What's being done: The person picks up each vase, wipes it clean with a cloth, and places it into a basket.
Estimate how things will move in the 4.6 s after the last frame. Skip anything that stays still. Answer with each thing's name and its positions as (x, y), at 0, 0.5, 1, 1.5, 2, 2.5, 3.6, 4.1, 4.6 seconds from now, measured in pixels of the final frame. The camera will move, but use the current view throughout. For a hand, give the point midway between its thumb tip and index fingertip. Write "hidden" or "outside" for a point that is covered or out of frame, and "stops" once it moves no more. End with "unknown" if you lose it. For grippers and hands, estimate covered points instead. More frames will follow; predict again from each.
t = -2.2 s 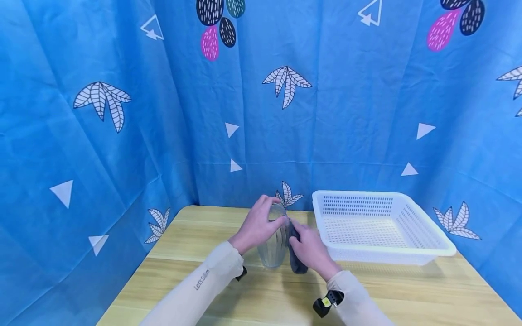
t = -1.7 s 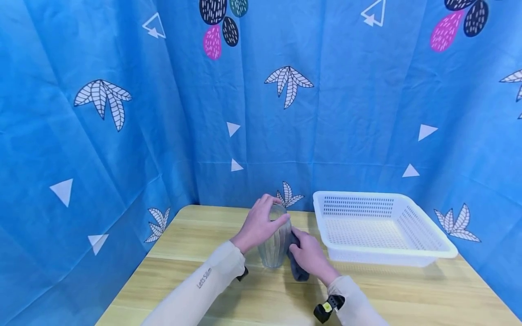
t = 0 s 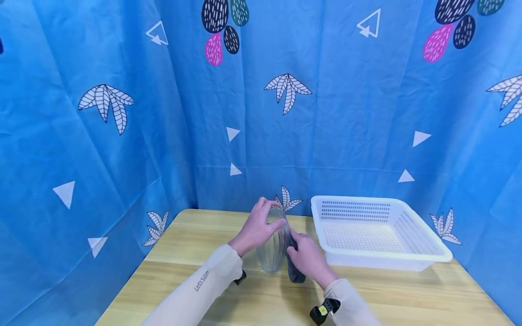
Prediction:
dark gray cloth with pink trim: (294, 262) (296, 260) (294, 247) (294, 269) (293, 237) (292, 270) (296, 265) (298, 252) (296, 253)
right hand: (287, 237) (288, 236) (287, 227) (285, 246) (288, 221) (285, 245) (286, 241) (290, 230) (289, 232)

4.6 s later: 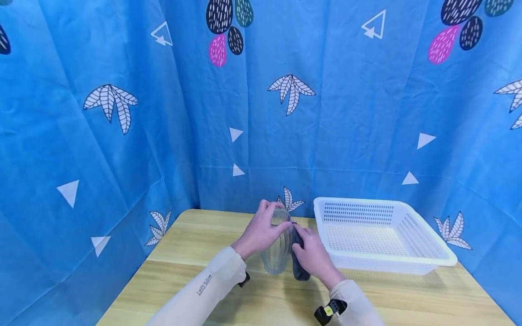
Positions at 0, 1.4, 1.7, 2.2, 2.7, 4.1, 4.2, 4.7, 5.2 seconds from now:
dark gray cloth with pink trim: (299, 254) (300, 260) (301, 270) (303, 242) (299, 273) (302, 269) (301, 263) (300, 253) (299, 269)
right hand: (291, 233) (292, 237) (291, 247) (295, 225) (288, 251) (292, 244) (293, 239) (292, 233) (289, 248)

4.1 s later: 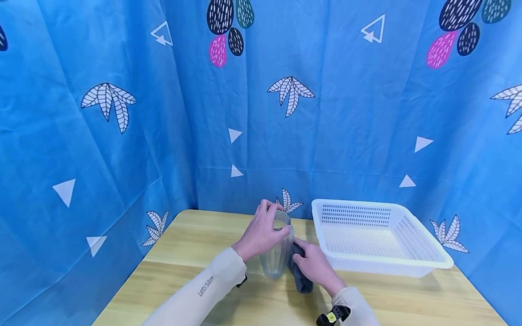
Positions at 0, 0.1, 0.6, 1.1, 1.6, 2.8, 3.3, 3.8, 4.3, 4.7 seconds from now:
dark gray cloth with pink trim: (300, 271) (300, 265) (298, 255) (298, 271) (297, 243) (297, 244) (296, 276) (299, 238) (295, 274) (298, 260)
right hand: (290, 246) (291, 241) (291, 235) (288, 249) (291, 227) (292, 229) (286, 253) (293, 224) (286, 249) (291, 237)

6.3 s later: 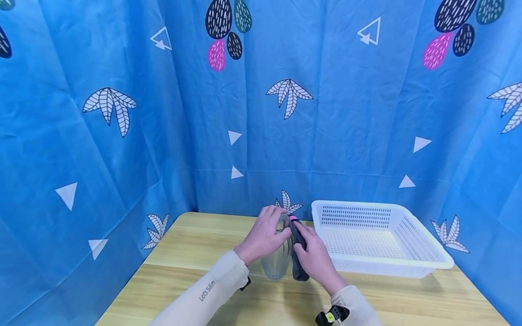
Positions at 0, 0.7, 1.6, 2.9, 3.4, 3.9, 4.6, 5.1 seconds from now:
dark gray cloth with pink trim: (299, 252) (300, 268) (297, 280) (296, 279) (300, 241) (298, 271) (301, 236) (297, 266)
right hand: (293, 232) (291, 243) (287, 256) (286, 256) (294, 227) (289, 247) (294, 219) (290, 242)

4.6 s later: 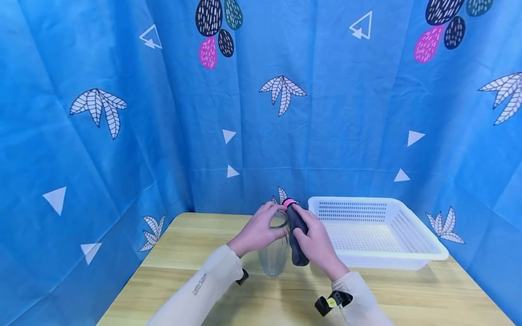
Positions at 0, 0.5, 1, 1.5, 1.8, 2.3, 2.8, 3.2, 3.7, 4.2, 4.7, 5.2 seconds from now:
dark gray cloth with pink trim: (298, 235) (295, 264) (299, 270) (297, 239) (296, 249) (299, 268) (295, 243) (295, 274) (297, 239) (296, 267) (298, 246) (296, 261)
right hand: (291, 217) (287, 240) (288, 247) (293, 223) (291, 227) (286, 243) (287, 223) (284, 251) (289, 220) (285, 243) (289, 224) (286, 237)

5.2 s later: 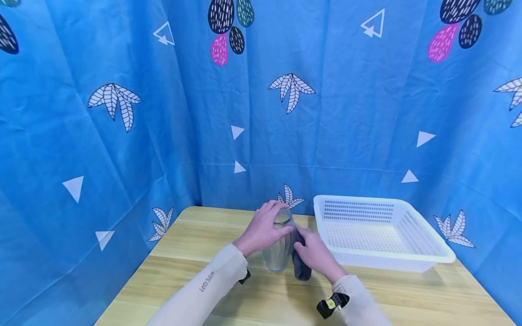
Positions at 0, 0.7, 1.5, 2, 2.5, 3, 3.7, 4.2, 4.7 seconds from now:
dark gray cloth with pink trim: (300, 257) (303, 237) (301, 269) (301, 234) (299, 266) (303, 245) (300, 274) (305, 241) (302, 254)
right hand: (291, 234) (295, 218) (288, 247) (293, 215) (292, 240) (295, 224) (289, 250) (296, 221) (291, 232)

